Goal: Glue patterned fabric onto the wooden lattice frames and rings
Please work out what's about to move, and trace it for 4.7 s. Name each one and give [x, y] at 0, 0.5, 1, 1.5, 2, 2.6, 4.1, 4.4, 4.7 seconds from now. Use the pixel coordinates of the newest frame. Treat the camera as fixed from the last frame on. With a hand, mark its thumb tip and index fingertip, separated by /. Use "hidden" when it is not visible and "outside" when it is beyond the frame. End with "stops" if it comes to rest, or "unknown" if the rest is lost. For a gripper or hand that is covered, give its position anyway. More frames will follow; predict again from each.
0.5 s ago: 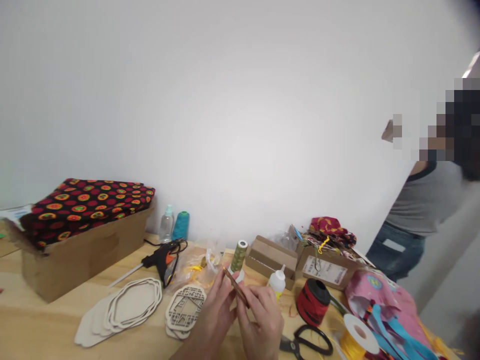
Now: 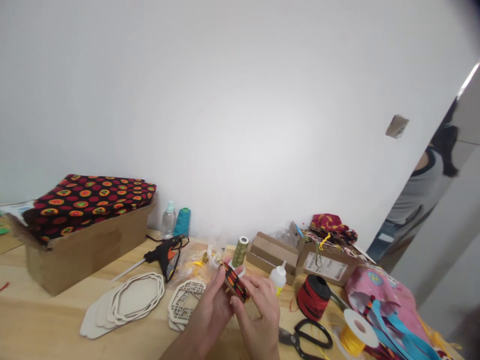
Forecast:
wooden lattice frame with patterned fabric: [235, 283] [231, 278] [239, 282] [244, 280] [236, 282] [240, 293] stops
left hand: [226, 268]/[228, 256] [230, 273]/[221, 252] [241, 290]/[225, 256] [236, 280]/[222, 257] [235, 277]/[233, 274] [236, 287]/[236, 286] stops
right hand: [236, 297]/[239, 281] [241, 295]/[239, 285] [250, 294]/[246, 284] [254, 289]/[252, 282] [241, 291]/[243, 280] [249, 297]/[246, 292] [252, 293]/[249, 292] [250, 291]/[249, 289] [246, 293]/[245, 292]

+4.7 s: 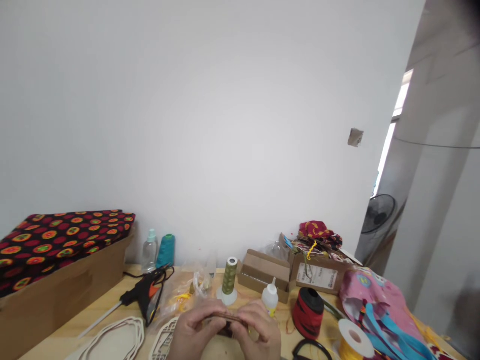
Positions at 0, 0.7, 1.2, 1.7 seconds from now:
wooden lattice frame with patterned fabric: [226, 322] [235, 318] [229, 322] [223, 338]
left hand: [226, 318]/[228, 317] [220, 303]/[235, 306] [218, 305]/[226, 298] [224, 313]/[226, 306]

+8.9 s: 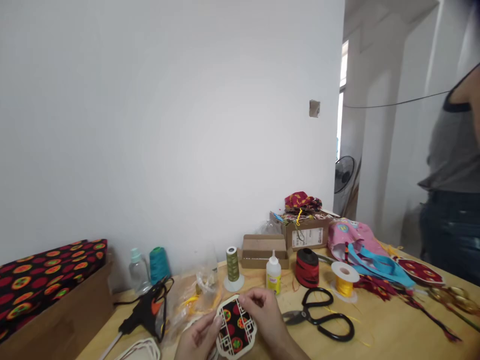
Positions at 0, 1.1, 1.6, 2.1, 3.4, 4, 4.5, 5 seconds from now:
wooden lattice frame with patterned fabric: [235, 327] [222, 335] [221, 331] [219, 329] [220, 333] [220, 335] [223, 329] [223, 334]
right hand: [237, 297]/[238, 309] [224, 330]/[224, 332] [227, 329]/[226, 321] [228, 325]/[227, 325] [227, 325]/[227, 325] [228, 325]/[227, 332] [229, 323]/[227, 320] [227, 323]/[227, 330]

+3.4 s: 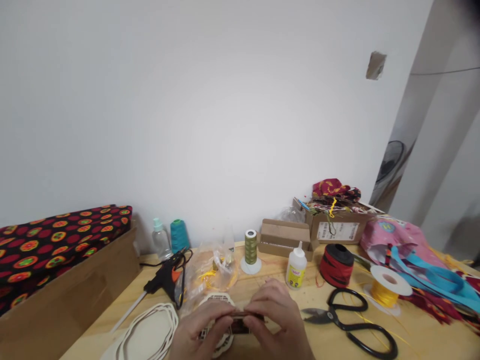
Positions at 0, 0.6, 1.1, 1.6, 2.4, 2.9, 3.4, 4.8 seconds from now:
wooden lattice frame with patterned fabric: [239, 321] [239, 325] [241, 319] [242, 325] [235, 319] [239, 338] [237, 337] [241, 325]
left hand: [229, 315]/[234, 312] [232, 321]/[237, 318] [232, 321]/[237, 314] [238, 323]/[246, 317] [223, 304]/[224, 294] [237, 315]/[237, 312] [233, 313]/[235, 313] [235, 317]/[234, 320]
right hand: [247, 317]/[246, 316] [248, 319]/[247, 325] [251, 318]/[248, 312] [248, 317]/[247, 322] [246, 310]/[249, 318] [243, 317]/[245, 325] stops

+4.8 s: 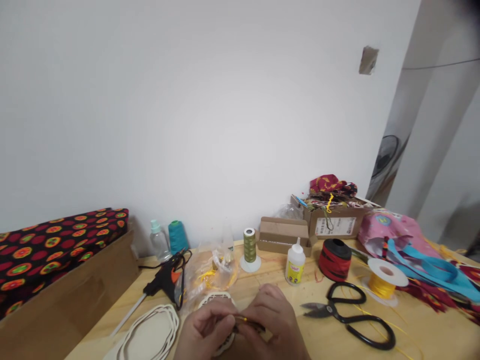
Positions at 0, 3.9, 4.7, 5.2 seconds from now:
wooden lattice frame with patterned fabric: [241, 323] [249, 326] [252, 310] [240, 293]
left hand: [235, 316]/[234, 318] [235, 306]/[237, 300] [241, 306]/[246, 307] [239, 305]/[236, 299]
right hand: [240, 321]/[243, 326] [254, 291]/[253, 311] [260, 280]/[252, 303] [251, 295]/[246, 313]

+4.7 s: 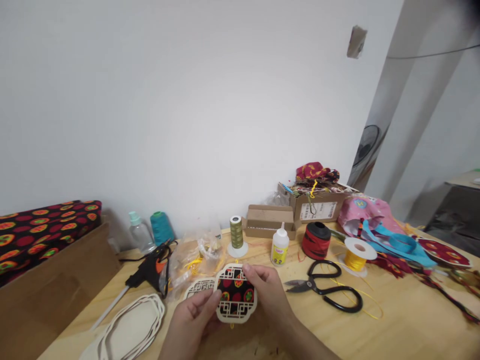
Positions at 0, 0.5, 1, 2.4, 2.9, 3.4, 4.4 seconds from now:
wooden lattice frame with patterned fabric: [235, 293] [224, 278] [222, 287] [223, 277] [229, 272] [222, 277] [198, 304]
left hand: [225, 290]/[230, 291] [223, 290]/[221, 284] [222, 298]/[216, 285] [222, 293]/[218, 283] [217, 286]/[221, 278] [214, 284]/[207, 271] [202, 302]/[230, 294]
right hand: [243, 264]/[236, 286] [234, 279]/[230, 295] [229, 293]/[224, 294] [231, 286]/[227, 294] [238, 274]/[237, 286] [247, 260]/[242, 279] [235, 274]/[230, 272]

